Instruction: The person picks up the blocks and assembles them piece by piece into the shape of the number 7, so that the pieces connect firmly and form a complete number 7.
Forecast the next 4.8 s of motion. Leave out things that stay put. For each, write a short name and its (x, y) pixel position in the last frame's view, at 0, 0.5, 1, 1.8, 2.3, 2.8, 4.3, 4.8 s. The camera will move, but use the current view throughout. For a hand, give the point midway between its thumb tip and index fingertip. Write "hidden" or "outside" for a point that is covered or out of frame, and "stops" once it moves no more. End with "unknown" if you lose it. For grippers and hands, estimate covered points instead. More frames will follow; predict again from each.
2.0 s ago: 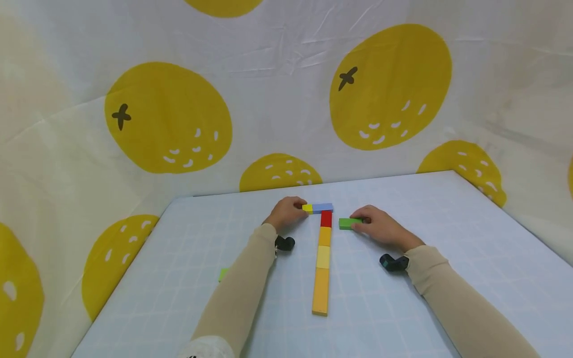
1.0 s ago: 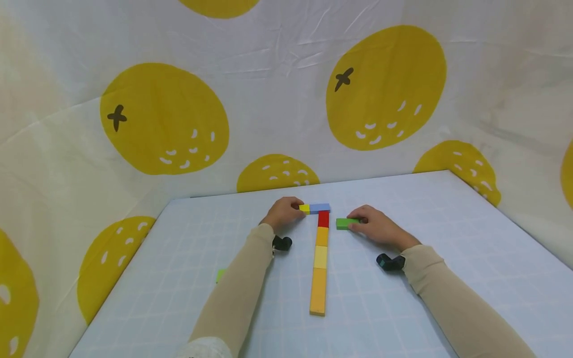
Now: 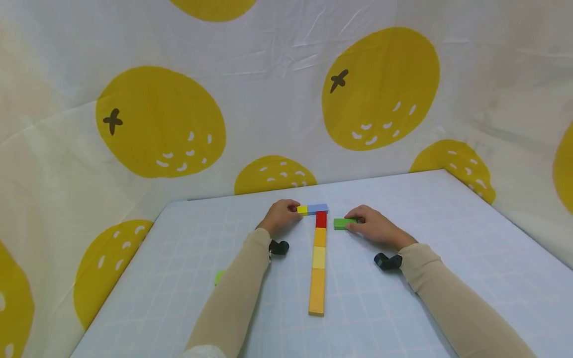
left hand: (300, 212) (297, 212) (280, 222) (249, 237) (233, 245) (227, 261) (224, 279) (223, 279)

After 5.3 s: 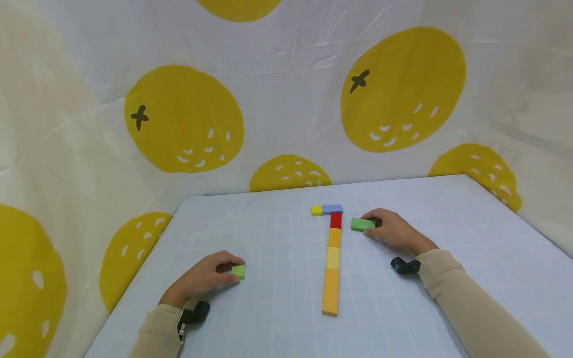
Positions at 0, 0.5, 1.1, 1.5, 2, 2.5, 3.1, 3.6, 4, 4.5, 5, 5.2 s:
green rectangular block: (363, 225) (363, 220) (354, 201) (351, 199) (346, 202) (336, 198) (323, 194) (316, 195) (313, 196) (306, 199) (302, 199) (301, 200)
right hand: (364, 226) (364, 222) (354, 202) (353, 202) (347, 203) (338, 201) (325, 197) (317, 196) (314, 197) (306, 199) stops

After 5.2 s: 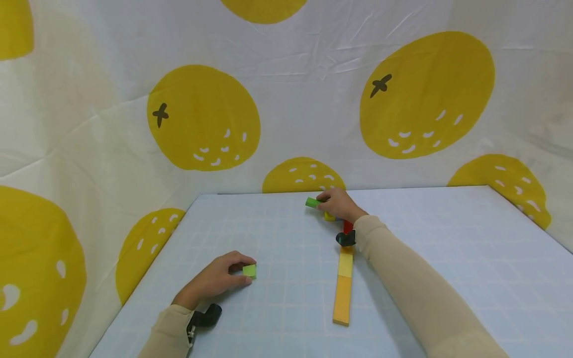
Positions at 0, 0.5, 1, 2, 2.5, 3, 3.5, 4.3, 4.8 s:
green rectangular block: (315, 204) (313, 209) (313, 214) stops
right hand: (316, 204) (313, 208) (313, 212) (317, 214) (320, 216) (322, 216) (323, 212) (353, 206) (357, 210)

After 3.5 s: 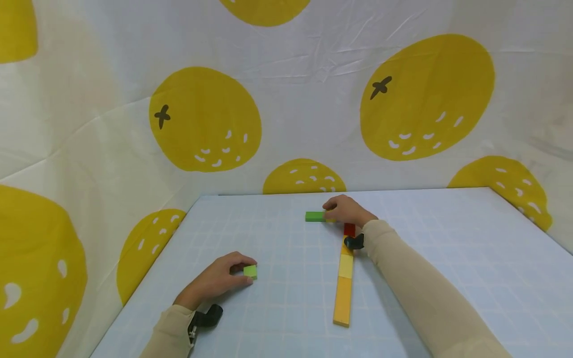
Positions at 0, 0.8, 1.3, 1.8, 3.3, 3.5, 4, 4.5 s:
small light green cube block: (250, 271) (250, 271) (251, 271) (251, 270) (287, 231) (289, 228) (293, 224) (297, 218)
left hand: (252, 274) (253, 274) (253, 272) (254, 272) (288, 232) (289, 230) (293, 224) (297, 219)
right hand: (323, 213) (354, 207) (358, 211) (356, 211) (384, 224) (385, 224) stops

